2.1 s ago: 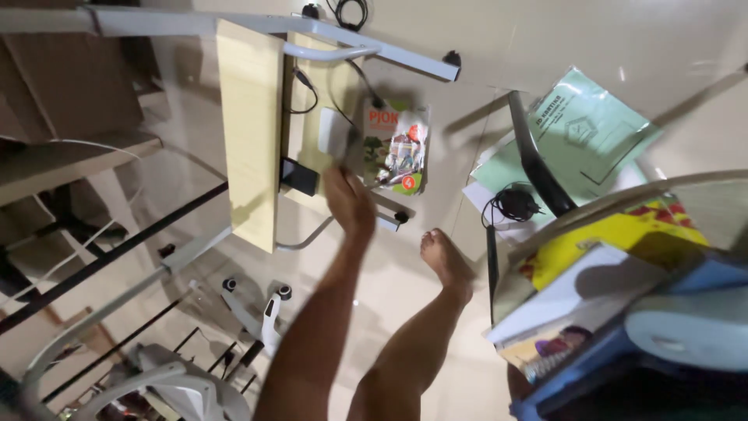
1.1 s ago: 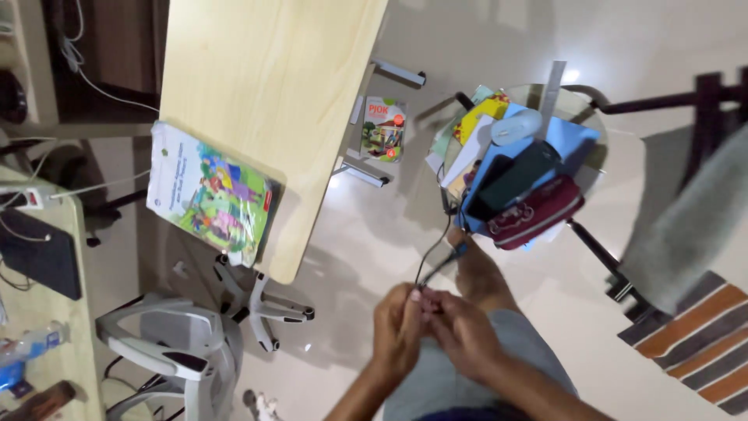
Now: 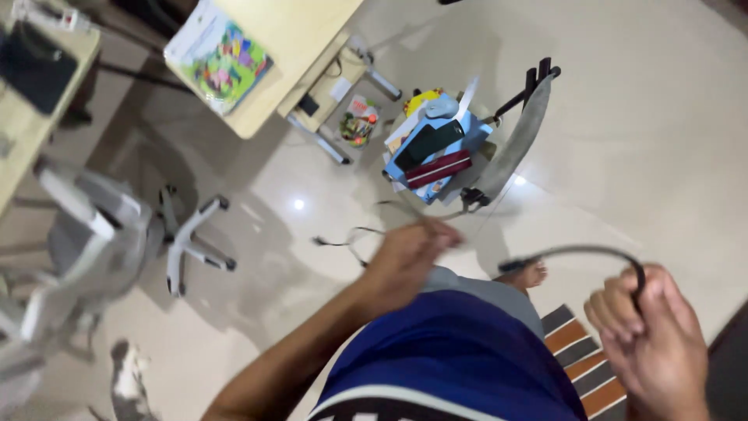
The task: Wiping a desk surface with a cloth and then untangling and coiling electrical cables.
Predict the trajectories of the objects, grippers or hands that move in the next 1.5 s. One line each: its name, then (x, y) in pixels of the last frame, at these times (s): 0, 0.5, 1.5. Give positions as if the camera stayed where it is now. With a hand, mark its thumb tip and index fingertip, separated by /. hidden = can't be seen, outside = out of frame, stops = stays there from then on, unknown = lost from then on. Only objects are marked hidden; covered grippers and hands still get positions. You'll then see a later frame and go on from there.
short thick black cable with blue plug: (614, 253) outside outside
thin black charging cable with round puck: (365, 234) outside outside
left hand: (441, 236)/(455, 245) outside outside
right hand: (659, 274)/(629, 290) outside unknown

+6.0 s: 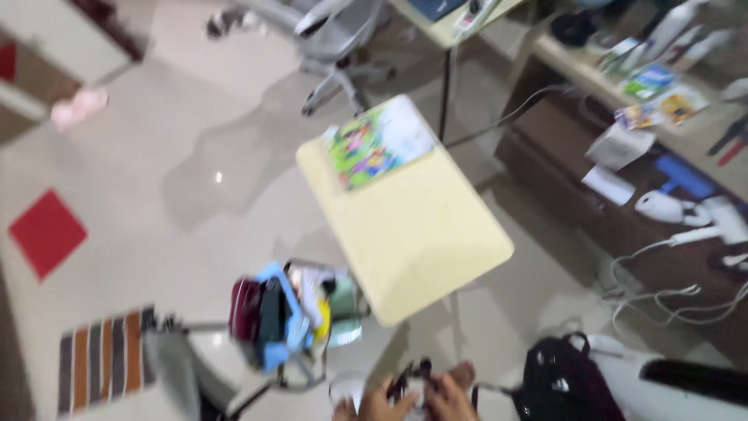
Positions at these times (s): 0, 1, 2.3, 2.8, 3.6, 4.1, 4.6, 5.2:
short thick black cable with blue plug: hidden outside (230, 407) outside (246, 276) (309, 180) (412, 94) outside
thin black charging cable with round puck: hidden outside outside outside (219, 309) (290, 198) (373, 106) (480, 2)
long black USB cable: (415, 380) outside outside outside (228, 321) (314, 221) (398, 136) (504, 40)
left hand: (406, 415)/(395, 409) outside outside outside (229, 305)/(235, 316) (303, 205)/(305, 204) (398, 111)/(394, 114) (498, 10)/(496, 12)
right hand: (428, 392)/(426, 380) outside outside outside (237, 309)/(241, 312) (338, 225)/(339, 218) (422, 147)/(416, 151) (546, 81)/(546, 81)

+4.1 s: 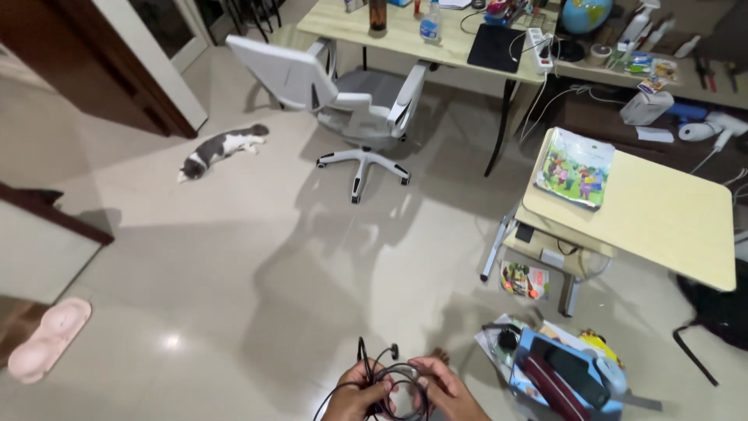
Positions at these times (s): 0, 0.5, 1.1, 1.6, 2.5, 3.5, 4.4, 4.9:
short thick black cable with blue plug: (362, 349) (439, 230) (443, 129) (527, 102) (677, 141) (618, 194) (687, 139) (687, 139)
thin black charging cable with round puck: (356, 381) (415, 257) (421, 141) (503, 113) (644, 133) (585, 189) (651, 138) (651, 138)
long black USB cable: (403, 389) (461, 270) (469, 163) (594, 159) (689, 166) (719, 266) (691, 188) (692, 195)
left hand: (389, 381)/(385, 379) (455, 251)/(451, 254) (451, 142)/(447, 143) (535, 104)/(530, 104) (694, 124)/(695, 139) (615, 201)/(602, 196) (688, 173)/(684, 170) (700, 182)/(678, 185)
right hand: (426, 377)/(415, 368) (482, 270)/(473, 274) (521, 187)/(516, 186) (714, 233)/(696, 232) (696, 165)/(693, 166) (724, 251)/(720, 258) (694, 200)/(690, 206) (690, 202)/(682, 205)

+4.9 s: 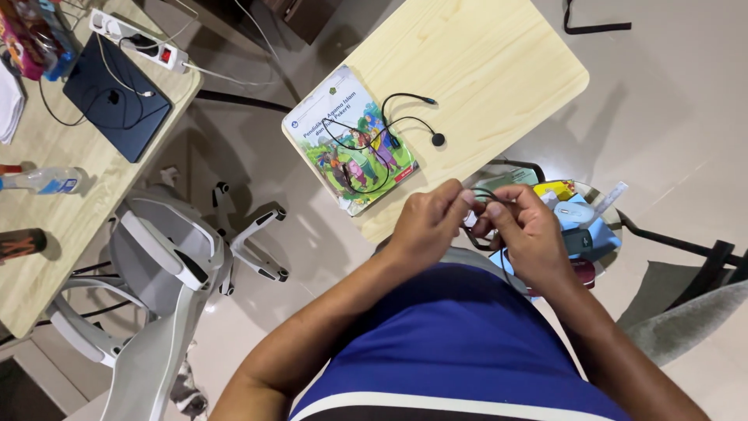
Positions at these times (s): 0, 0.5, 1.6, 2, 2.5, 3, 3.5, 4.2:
long black USB cable: (483, 199) (490, 193) (530, 157) (490, 237) (501, 184) (493, 221) (472, 230) (464, 225)
left hand: (473, 195)/(461, 211) (434, 174)/(447, 185) (424, 213)/(410, 238) (472, 248)/(461, 279) (518, 215)/(506, 229) (488, 240)/(471, 279) (460, 233)/(451, 268) (456, 220)/(450, 257)
right hand: (491, 209)/(487, 205) (557, 179)/(548, 187) (638, 150)/(631, 157) (505, 235)/(503, 221) (490, 243)/(478, 230) (495, 208)/(483, 211) (483, 221)/(483, 216) (460, 223)/(452, 207)

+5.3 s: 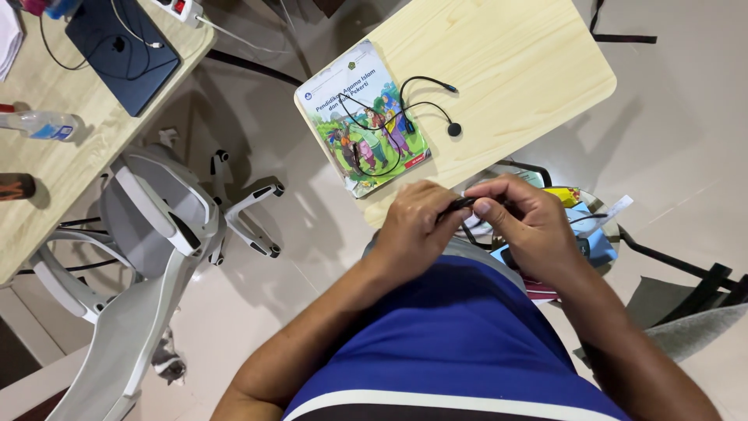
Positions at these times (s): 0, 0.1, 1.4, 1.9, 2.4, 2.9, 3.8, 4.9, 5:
long black USB cable: (465, 210) (465, 212) (468, 209) (461, 207) (469, 203) (482, 212) (475, 212) (463, 186) (467, 188)
left hand: (467, 210)/(459, 203) (463, 211)/(461, 204) (444, 186)/(452, 210) (444, 183)/(442, 201) (457, 195)/(452, 208) (456, 204)/(470, 219) (462, 214)/(467, 222) (452, 177)/(450, 188) (453, 182)/(451, 191)
right hand: (477, 204)/(470, 195) (476, 204)/(465, 194) (487, 192)/(483, 191) (481, 212)/(488, 209) (480, 191)/(497, 183) (483, 194)/(479, 198) (486, 194)/(478, 193) (479, 199)/(470, 192) (485, 207)/(476, 199)

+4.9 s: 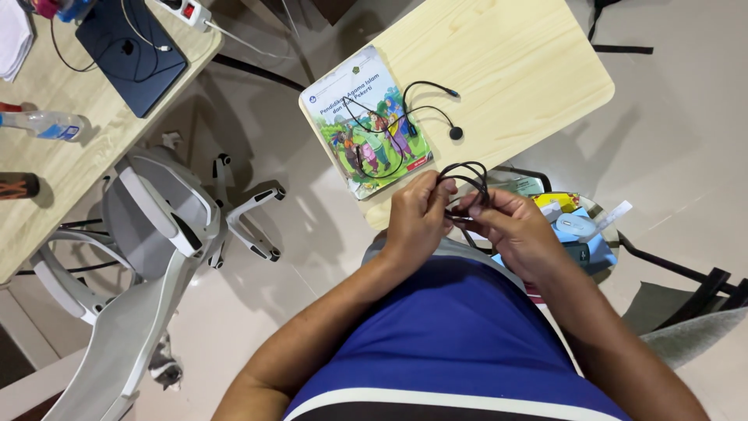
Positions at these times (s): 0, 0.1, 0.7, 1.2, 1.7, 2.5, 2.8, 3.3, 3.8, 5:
long black USB cable: (464, 191) (468, 193) (449, 189) (416, 165) (446, 172) (453, 181) (459, 177) (454, 166) (417, 136) (469, 169)
left hand: (453, 181)/(452, 192) (454, 187)/(453, 196) (435, 180)/(441, 197) (401, 159)/(411, 168) (431, 171)/(442, 179) (433, 178)/(449, 177) (441, 179)/(463, 177) (438, 176)/(457, 181) (400, 135)/(420, 135) (451, 195)/(451, 188)
right hand: (480, 204)/(470, 197) (485, 212)/(476, 204) (610, 179)/(555, 175) (521, 196)/(485, 208) (466, 201)/(477, 174) (508, 166)/(499, 161) (503, 176)/(505, 151) (449, 197)/(452, 186) (438, 276)/(450, 261) (488, 181)/(473, 188)

